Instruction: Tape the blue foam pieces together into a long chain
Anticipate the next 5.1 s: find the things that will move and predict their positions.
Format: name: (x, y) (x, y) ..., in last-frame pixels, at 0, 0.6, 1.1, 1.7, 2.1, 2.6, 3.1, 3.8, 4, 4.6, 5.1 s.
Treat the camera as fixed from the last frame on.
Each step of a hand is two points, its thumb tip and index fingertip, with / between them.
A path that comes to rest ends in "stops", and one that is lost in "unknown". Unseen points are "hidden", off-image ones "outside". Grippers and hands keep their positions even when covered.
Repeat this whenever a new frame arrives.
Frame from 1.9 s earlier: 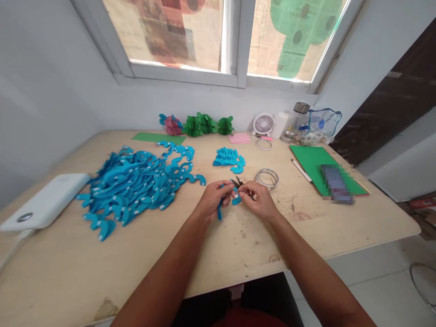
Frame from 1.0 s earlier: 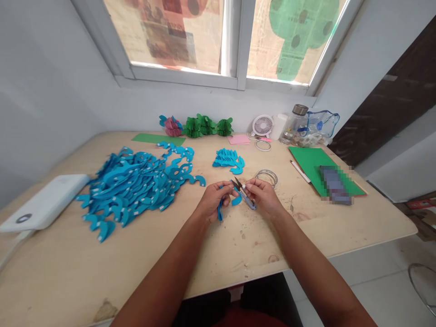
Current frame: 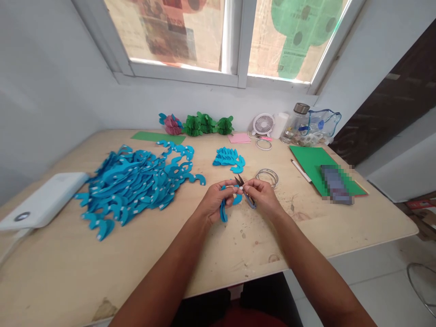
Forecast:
curved blue foam piece: (223, 211) (222, 211) (222, 211) (223, 211) (223, 211) (222, 211) (220, 215) (220, 216) (219, 209) (228, 210) (232, 208)
curved blue foam piece: (228, 188) (228, 188) (228, 188) (228, 187) (229, 187) (228, 187) (234, 182) stops
left hand: (242, 192)/(241, 184) (242, 191)/(240, 183) (242, 191)/(240, 183) (242, 192)/(239, 183) (240, 191)/(239, 184) (238, 189)/(238, 184) (235, 193)/(237, 188) (232, 193)/(237, 190) (231, 180)/(234, 180) (235, 174)/(243, 183) unknown
right hand: (244, 187)/(243, 190) (243, 188)/(243, 191) (243, 190)/(242, 193) (243, 191)/(240, 192) (243, 190)/(241, 192) (243, 190)/(241, 192) (242, 191)/(241, 193) (241, 191)/(240, 194) (241, 190)/(240, 190) (237, 196)/(236, 180) (241, 197)/(238, 180)

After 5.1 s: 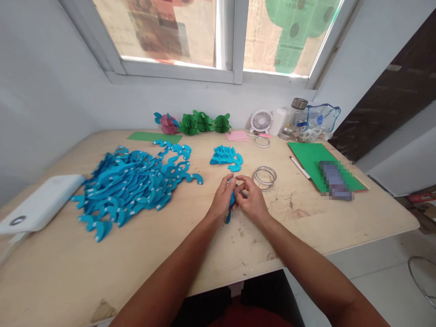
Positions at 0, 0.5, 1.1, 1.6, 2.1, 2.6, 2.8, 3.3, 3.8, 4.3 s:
curved blue foam piece: (230, 207) (238, 200) (234, 198) (228, 194) stops

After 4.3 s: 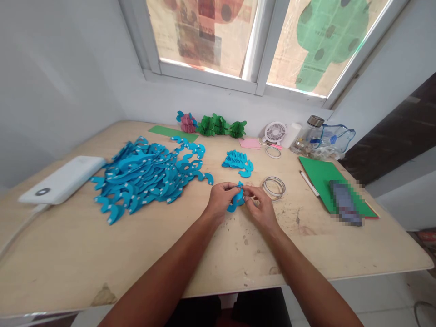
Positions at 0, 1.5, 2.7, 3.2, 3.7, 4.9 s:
left hand: (242, 191)/(241, 191) (243, 191)/(242, 192) (247, 192)/(244, 195) (251, 195)/(247, 198) (247, 193)/(245, 197) (248, 191)/(247, 196)
right hand: (247, 199)/(240, 188) (250, 197)/(243, 189) (250, 192)/(247, 191) (251, 191)/(251, 195) (252, 194)/(251, 198) (253, 191)/(251, 193)

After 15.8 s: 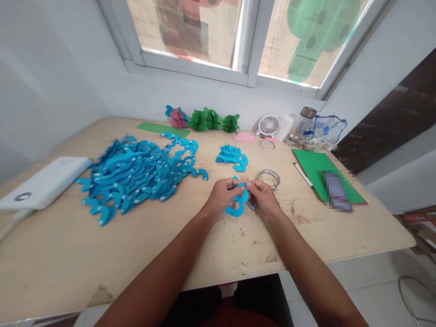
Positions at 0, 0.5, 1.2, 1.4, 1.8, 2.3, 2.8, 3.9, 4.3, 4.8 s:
small thread snips: (249, 202) (249, 202) (250, 202) (246, 196) (241, 190) (239, 187) (243, 185) (243, 194) (247, 191) (248, 190)
curved blue foam piece: (241, 201) (241, 201) (246, 197) (236, 172) (227, 168) stops
curved blue foam piece: (236, 178) (236, 178) (236, 178) (236, 178) (236, 178) (236, 178) (225, 179) (228, 178) stops
left hand: (248, 189)/(243, 191) (247, 189)/(243, 192) (246, 190)/(244, 193) (237, 184)/(234, 189) (228, 179)/(227, 184) (229, 180)/(229, 184) (231, 184)/(231, 184) (233, 181)/(232, 182) (237, 181)/(236, 185) (238, 184)/(238, 185)
right hand: (247, 183)/(248, 192) (246, 185)/(248, 191) (249, 183)/(250, 190) (260, 174)/(250, 185) (244, 187)/(242, 187) (240, 188)/(235, 187) (244, 187)/(240, 179) (239, 194)/(230, 184) (243, 189)/(236, 182) (243, 190)/(235, 182)

